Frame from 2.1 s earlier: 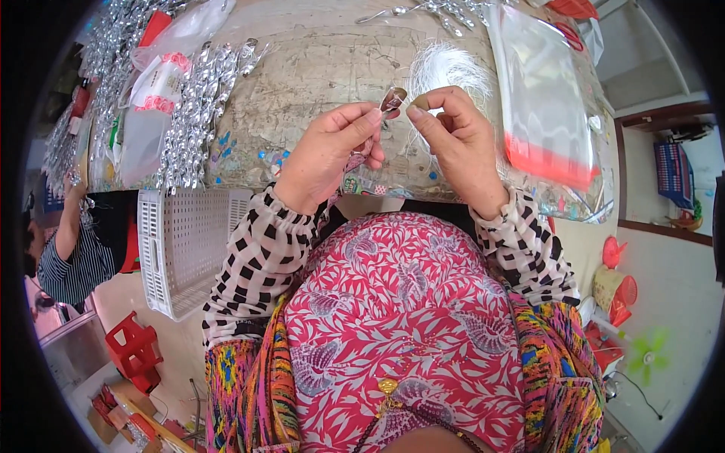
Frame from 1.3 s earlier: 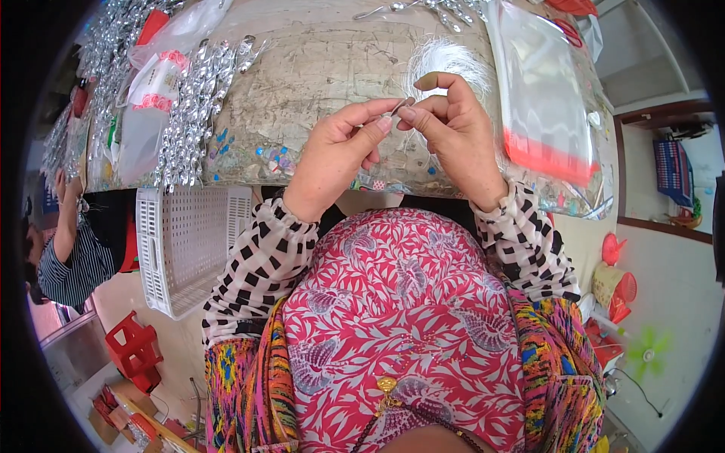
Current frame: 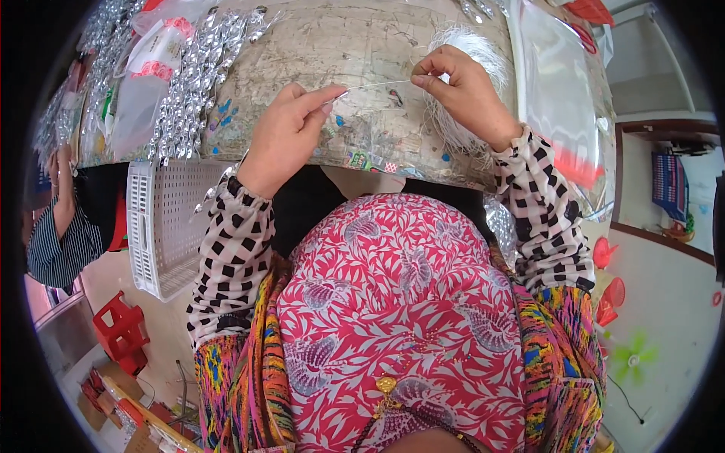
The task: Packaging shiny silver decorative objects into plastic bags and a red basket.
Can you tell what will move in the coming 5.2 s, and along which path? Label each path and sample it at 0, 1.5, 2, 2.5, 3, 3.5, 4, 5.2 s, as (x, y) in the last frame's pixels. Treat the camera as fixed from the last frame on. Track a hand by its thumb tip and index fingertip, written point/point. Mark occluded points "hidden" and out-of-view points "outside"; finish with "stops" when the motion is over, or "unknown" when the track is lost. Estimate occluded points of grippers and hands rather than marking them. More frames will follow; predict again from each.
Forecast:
single twisted silver ornament: (244, 164) (309, 148) (363, 202) (376, 180) hidden hidden hidden hidden
single white string: (379, 84) (384, 112) (411, 147) (429, 133) (428, 140) (432, 117) (404, 134) (420, 120)
left hand: (327, 107)/(340, 92) (327, 147)/(339, 122) (389, 167)/(413, 176) (413, 141)/(417, 141) (420, 146)/(419, 144) (399, 126)/(400, 122) (397, 143)/(400, 142) (393, 138)/(392, 140)
right hand: (420, 80)/(422, 76) (425, 96)/(426, 98) (422, 137)/(424, 134) (444, 131)/(441, 123) (448, 152)/(443, 139) (473, 133)/(453, 134) (431, 167)/(414, 151) (436, 114)/(446, 81)

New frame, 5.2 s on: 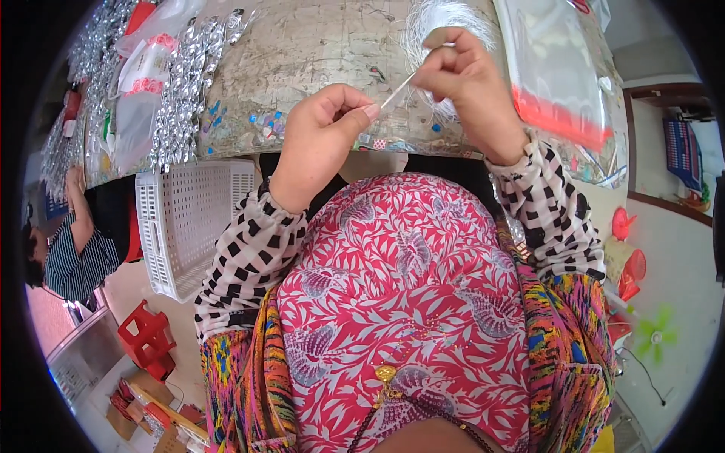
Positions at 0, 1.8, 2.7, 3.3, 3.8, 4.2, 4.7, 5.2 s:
single white string: (398, 91) (345, 39) hidden hidden hidden hidden hidden hidden
bunch of twisted silver ornaments: (189, 87) (189, 87) (189, 87) (193, 90) (207, 84) (248, 85) (273, 76) (282, 72)
left hand: (372, 113)/(372, 114) (270, 152)/(288, 151) (191, 85)/(178, 79) (178, 82)/(171, 95) (194, 78)/(191, 88) (220, 63)/(239, 77) (250, 48)/(278, 61) (260, 50)/(289, 63)
right hand: (414, 81)/(420, 48) (401, 19)/(396, 7) (282, 122)/(277, 122) (197, 87)/(217, 89) (196, 84)/(210, 89) (232, 76)/(241, 88) (267, 69)/(270, 78) (268, 62)/(268, 73)

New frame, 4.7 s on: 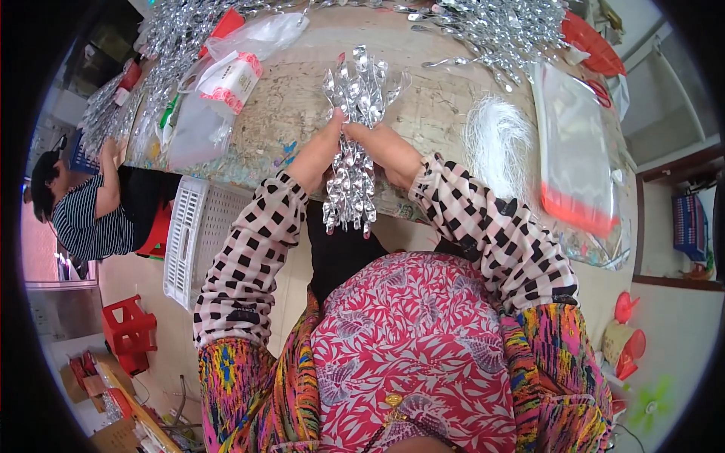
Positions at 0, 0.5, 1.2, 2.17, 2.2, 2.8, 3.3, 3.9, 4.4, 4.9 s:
bunch of twisted silver ornaments: (353, 138) (365, 139) (372, 77) (398, 85) (400, 83) (395, 181) (394, 191) (391, 217) (393, 218) (397, 214)
left hand: (345, 108)/(358, 126) (352, 112)/(369, 131) (364, 104)/(366, 93) (390, 118)/(373, 94) (394, 120)/(373, 94) (416, 225)/(388, 187) (417, 236)/(411, 213) (413, 254)/(408, 224) (403, 230)/(387, 221) (411, 234)/(361, 206)
right hand: (349, 130)/(347, 138) (355, 125)/(350, 134) (378, 116)/(387, 65) (385, 118)/(388, 90) (385, 115)/(388, 88) (382, 174)/(375, 186) (370, 199)/(373, 193) (376, 217)/(371, 213) (383, 214)/(374, 209) (387, 211)/(380, 204)

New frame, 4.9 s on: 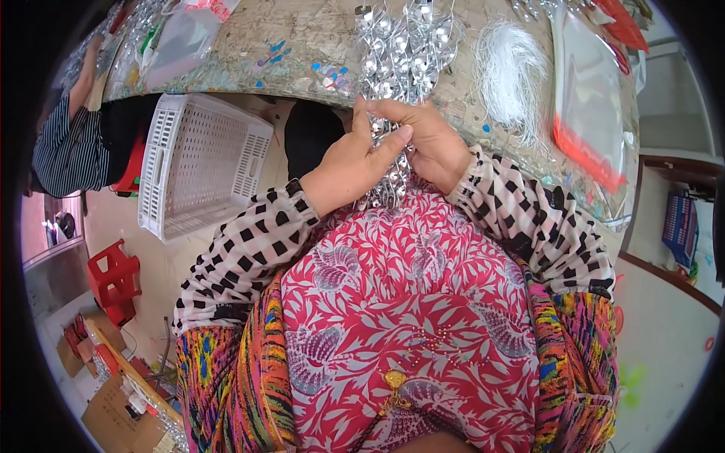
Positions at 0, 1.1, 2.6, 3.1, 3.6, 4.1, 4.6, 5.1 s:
bunch of twisted silver ornaments: (394, 102) (388, 103) (377, 97) (371, 89) (373, 82) (369, 79) (363, 82) (362, 84)
left hand: (409, 132)/(351, 105) (369, 124)/(376, 120) (393, 160)/(387, 123) (386, 152)/(386, 115) (374, 147)/(382, 137) (346, 165)/(352, 144) (332, 158)/(343, 145) (324, 164)/(338, 150)
right hand: (381, 103)/(373, 98) (370, 107)/(369, 100) (359, 88)/(357, 87) (368, 89)/(355, 96) (356, 114)/(306, 106) (334, 139)/(305, 135) (328, 143)/(288, 137) (334, 147)/(303, 144)

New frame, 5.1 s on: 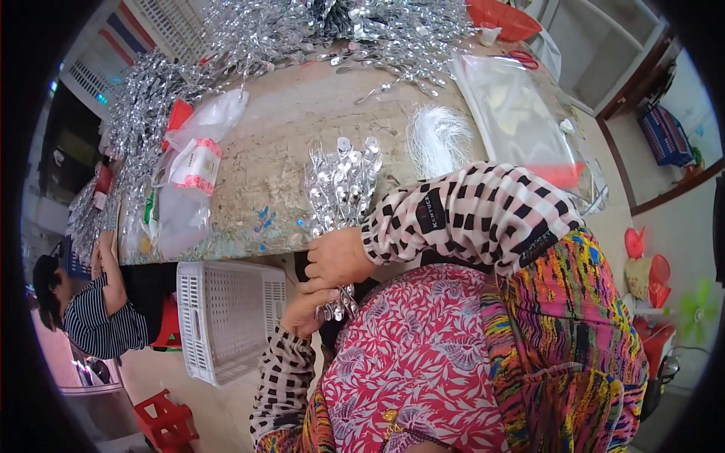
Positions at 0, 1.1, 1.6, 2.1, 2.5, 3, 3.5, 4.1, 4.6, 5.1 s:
bunch of twisted silver ornaments: (339, 224) (318, 199) (443, 292) (500, 280) (495, 269) (519, 261) (532, 260) (550, 258) (559, 256) (563, 257)
left hand: (336, 295)/(343, 280) (321, 288)/(320, 274) (455, 282)/(458, 289) (470, 235)/(472, 274) (466, 272)/(464, 263) (497, 243)/(498, 237) (519, 251)/(515, 244) (527, 264)/(521, 247) (526, 166)/(526, 156) (516, 169)/(515, 165)
right hand: (338, 281)/(314, 286) (303, 276)/(294, 273) (471, 296)/(464, 267) (489, 296)/(481, 273) (484, 282)/(461, 266) (509, 270)/(487, 251) (528, 275)/(508, 260) (547, 271)/(525, 248) (558, 262)/(546, 248) (558, 264)/(548, 246)

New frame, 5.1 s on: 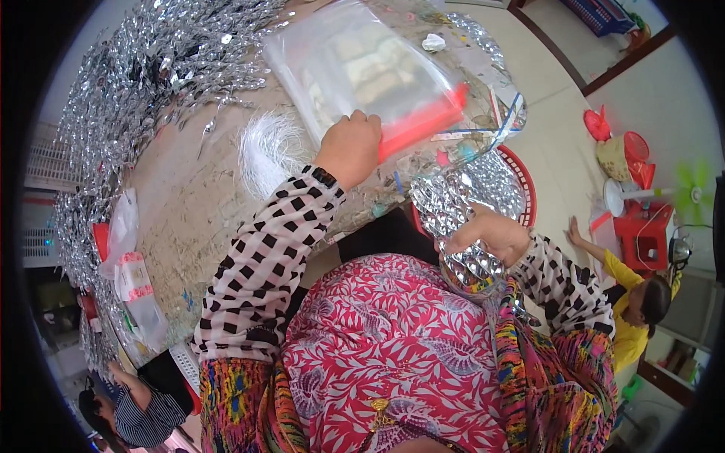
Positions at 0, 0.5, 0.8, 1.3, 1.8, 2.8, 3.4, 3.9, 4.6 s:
bunch of twisted silver ornaments: (462, 232) (464, 216) (458, 182) (434, 172) (429, 180) (431, 178) (436, 201) (438, 206) (454, 215)
clear plastic bag with red strip: (362, 79) (362, 79) (362, 82) (360, 75) (363, 88) (368, 87) (376, 101) stops
left hand: (370, 138)/(368, 133) (370, 122)/(367, 122) (372, 125)/(372, 117) (366, 106)/(371, 96) (365, 116)/(371, 103) (369, 153)/(375, 131) (367, 149)/(375, 135) (367, 157)/(372, 143) (401, 194)/(411, 167)
right hand: (454, 247)/(438, 223) (462, 228)/(436, 206) (446, 186)/(419, 165) (409, 152)/(398, 149) (407, 150)/(402, 150) (420, 188)/(397, 159) (438, 225)/(406, 205) (437, 226)/(418, 199) (431, 216)/(417, 209)

